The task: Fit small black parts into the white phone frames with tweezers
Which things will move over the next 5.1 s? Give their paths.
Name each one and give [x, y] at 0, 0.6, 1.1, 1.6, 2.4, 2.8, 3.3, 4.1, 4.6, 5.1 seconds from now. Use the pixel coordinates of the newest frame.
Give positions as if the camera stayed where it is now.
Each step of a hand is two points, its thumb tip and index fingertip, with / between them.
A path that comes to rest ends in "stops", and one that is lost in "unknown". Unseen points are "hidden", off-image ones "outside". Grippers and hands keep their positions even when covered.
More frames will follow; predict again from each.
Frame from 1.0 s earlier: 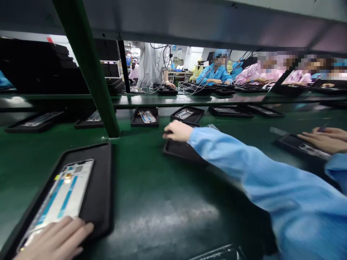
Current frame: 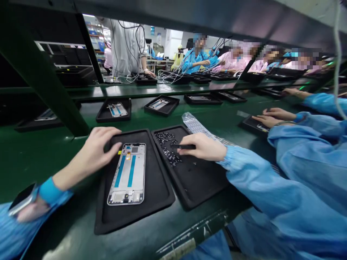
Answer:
black tweezers: [183, 147] [171, 143] [166, 140] [131, 148] [137, 153] [137, 160] [134, 163] [133, 151] [145, 141] [137, 146]
black tray with white phone frame: [133, 178] [136, 193] [133, 194] stops
small black part: hidden hidden hidden [125, 161] [130, 164] [130, 166] hidden hidden hidden hidden
left hand: [124, 148]/[125, 138] [106, 152]/[108, 145] [109, 151]/[111, 145] [122, 162]/[123, 165] [123, 165]/[126, 165] [125, 166]/[127, 167] [125, 167]/[127, 165] [126, 168]/[131, 170] [122, 171]/[130, 171] [121, 171]/[128, 170]
right hand: [181, 153]/[180, 152] [167, 149]/[164, 148] [161, 144]/[160, 145] [125, 160]/[127, 162] [135, 161]/[134, 163] [138, 164]/[134, 164] [137, 166]/[136, 164] [136, 162]/[135, 164] [131, 137]/[134, 153] [127, 156]/[131, 153]

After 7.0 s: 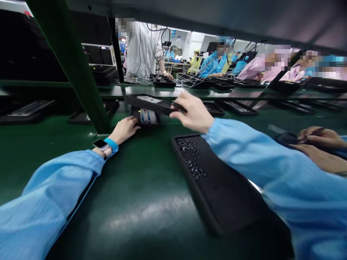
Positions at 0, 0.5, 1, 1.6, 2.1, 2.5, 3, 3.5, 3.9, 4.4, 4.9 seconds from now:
black tweezers: [178, 108] [193, 130] [210, 154] [190, 146] [183, 133] [156, 144] [158, 147] [216, 118] [159, 138] [149, 150] [146, 153]
black tray with white phone frame: [145, 117] [148, 110] stops
black tray with white phone frame: [153, 104] [152, 152] [150, 204] [162, 198] [163, 202] stops
small black part: hidden hidden hidden hidden [172, 143] [146, 156] [148, 157] [199, 129] [171, 143] [141, 159] [140, 159]

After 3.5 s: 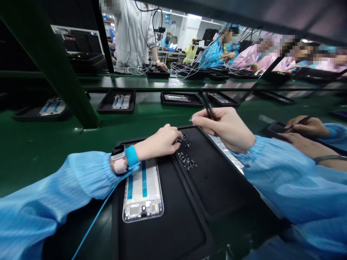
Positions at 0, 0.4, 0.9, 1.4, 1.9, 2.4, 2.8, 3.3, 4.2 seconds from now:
black tweezers: [208, 108] [151, 132] [140, 145] [138, 148] [134, 150] [132, 155] [133, 139] [150, 125] [141, 136]
small black part: [191, 120] [163, 136] [132, 154] [131, 154] hidden hidden hidden hidden hidden
left hand: [178, 142]/[181, 142] [127, 147]/[130, 144] [131, 153]/[132, 156] [125, 153]/[128, 152] [125, 153]/[129, 153] [127, 157]/[131, 157] [127, 156]/[133, 158] [123, 155]/[130, 155] [124, 154]/[128, 155]
right hand: [193, 119]/[193, 121] [148, 140]/[149, 142] [135, 151]/[135, 154] [138, 152]/[137, 153] [138, 154]/[138, 153] [138, 155]/[137, 157] [138, 151]/[136, 154] [137, 122]/[138, 141] [130, 145]/[135, 144]

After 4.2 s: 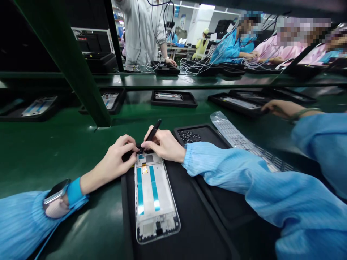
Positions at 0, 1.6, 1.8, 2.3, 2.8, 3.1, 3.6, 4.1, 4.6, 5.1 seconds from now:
black tweezers: [151, 135] hidden hidden hidden [165, 166] [205, 126] [199, 132] [201, 132] [203, 131] [166, 127]
black tray with white phone frame: [166, 201] [148, 142] [148, 117] [149, 99] [145, 98] stops
black tray with white phone frame: [173, 99] [164, 97] [173, 87] [171, 70] [124, 197] [151, 198] [171, 204] [174, 211] stops
left hand: [135, 152]/[138, 154] [127, 172]/[131, 170] [134, 140]/[134, 141] [144, 110]/[142, 107] unknown
right hand: [141, 144]/[145, 143] [163, 104]/[164, 101] [170, 99]/[171, 94] [192, 88]/[188, 82] [178, 159]/[161, 163] [197, 133]/[192, 134] [193, 136]/[191, 135] [196, 136]/[195, 135] [198, 138]/[198, 137] [162, 139]/[162, 139]

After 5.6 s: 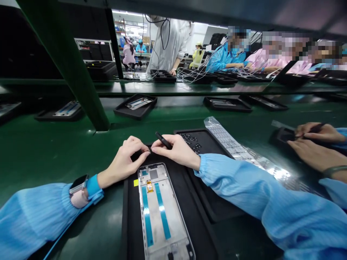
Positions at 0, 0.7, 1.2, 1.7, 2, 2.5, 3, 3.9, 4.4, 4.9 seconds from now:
black tweezers: [164, 141] [159, 152] [157, 160] [153, 165] [149, 168] [150, 173] [146, 179] [146, 172] [147, 165] [153, 151]
small black part: [150, 149] [150, 162] [146, 172] [146, 172] hidden hidden hidden hidden hidden hidden
left hand: [148, 152]/[148, 154] [141, 166]/[144, 160] [139, 173]/[143, 172] [139, 172]/[144, 170] [139, 172]/[144, 172] [137, 175]/[145, 175] [141, 174]/[147, 173] [140, 173]/[143, 171] [141, 173]/[147, 171] [144, 176]/[144, 177]
right hand: [152, 150]/[152, 150] [155, 160]/[154, 161] [154, 168]/[152, 170] [153, 170]/[152, 171] [152, 172]/[153, 172] [153, 174]/[151, 171] [149, 175]/[150, 174] [150, 174]/[152, 171] [153, 170]/[151, 171] [153, 167]/[151, 169]

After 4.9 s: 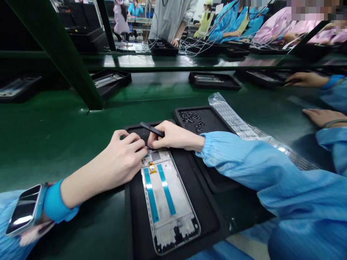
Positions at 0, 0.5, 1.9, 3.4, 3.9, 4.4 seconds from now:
black tweezers: [152, 130] [171, 114] [159, 129] hidden [177, 83] hidden
black tray with white phone frame: [170, 190] [170, 190] [170, 190] [151, 78] [146, 78] [146, 78]
black tray with white phone frame: [214, 81] [214, 81] [214, 81] [197, 81] [181, 73] [136, 172]
left hand: [143, 155]/[144, 156] [136, 151]/[142, 151] [137, 150]/[139, 153] [143, 98]/[144, 90] [134, 90]/[133, 88] [122, 120]/[124, 114]
right hand: [152, 146]/[151, 148] [151, 120]/[151, 135] [144, 137]/[152, 138] [177, 81]/[181, 76] [177, 87]/[177, 82] unknown

